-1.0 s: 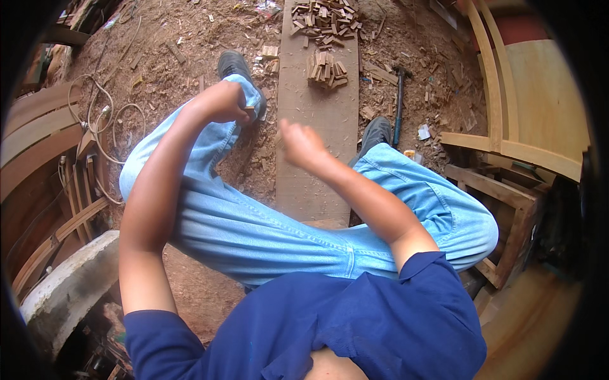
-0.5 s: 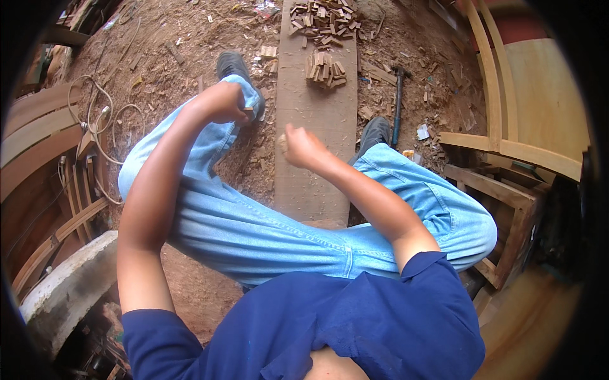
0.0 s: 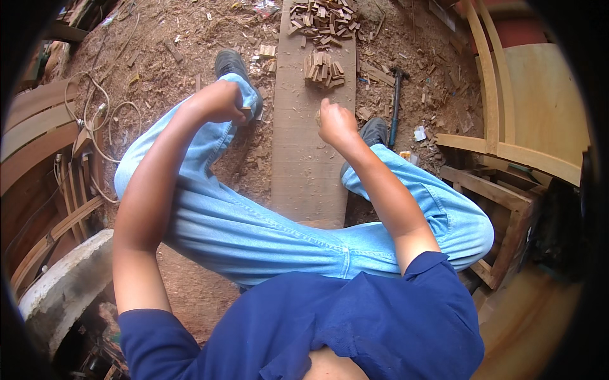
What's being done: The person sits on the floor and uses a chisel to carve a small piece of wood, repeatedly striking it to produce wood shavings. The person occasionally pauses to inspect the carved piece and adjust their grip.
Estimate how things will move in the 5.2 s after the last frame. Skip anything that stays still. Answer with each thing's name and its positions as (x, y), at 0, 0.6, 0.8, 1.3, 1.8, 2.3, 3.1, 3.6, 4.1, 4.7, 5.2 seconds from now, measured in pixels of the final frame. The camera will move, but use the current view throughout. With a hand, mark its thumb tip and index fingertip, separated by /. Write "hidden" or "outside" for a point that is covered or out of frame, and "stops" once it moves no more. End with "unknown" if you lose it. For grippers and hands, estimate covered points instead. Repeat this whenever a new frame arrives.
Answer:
chisel with frayed wooden handle: (319, 118) (317, 116) (306, 129) (320, 118) (269, 156) (267, 161) (263, 169) (295, 129) (263, 158) (354, 57) (390, 65)
small flat wood piece: (245, 112) (245, 110) (249, 108) (246, 111) (245, 110) (247, 110) (246, 111) (247, 112) (241, 108) (245, 105) (297, 103)
left hand: (240, 120)/(234, 112) (241, 120)/(234, 111) (242, 119)/(236, 110) (240, 120)/(234, 111) (240, 121)/(233, 112) (241, 120)/(234, 111) (241, 122)/(235, 111) (242, 121)/(234, 111) (238, 115)/(230, 107) (246, 110)/(238, 103) (293, 105)/(286, 98)
right hand: (324, 123)/(325, 110) (324, 125)/(325, 112) (313, 136)/(317, 125) (323, 127)/(326, 111) (278, 163)/(276, 146) (268, 179)/(264, 167) (274, 169)/(267, 158) (302, 136)/(301, 123) (266, 166)/(271, 149) (342, 53)/(371, 44) (383, 36)/(403, 35)

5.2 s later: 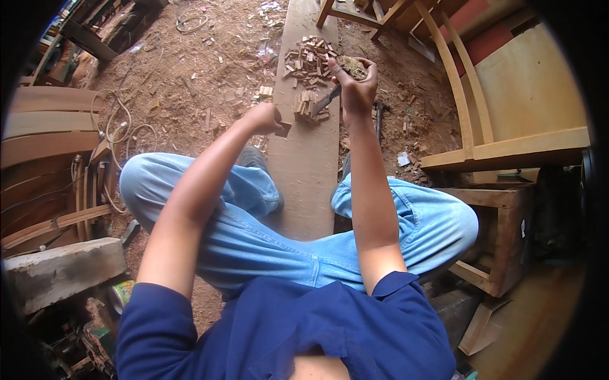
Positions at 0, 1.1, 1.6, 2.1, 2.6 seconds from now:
chisel with frayed wooden handle: (342, 84) (312, 129) (312, 126) (296, 132) (293, 134)
small flat wood piece: (283, 129) (299, 157) (299, 159) (297, 158) (294, 155)
left hand: (279, 131)/(273, 126) (296, 158)/(297, 154) stops
right hand: (331, 61)/(351, 59) (306, 120)/(306, 123) (314, 113)/(310, 120) (296, 118)/(292, 124) (290, 119)/(293, 125)

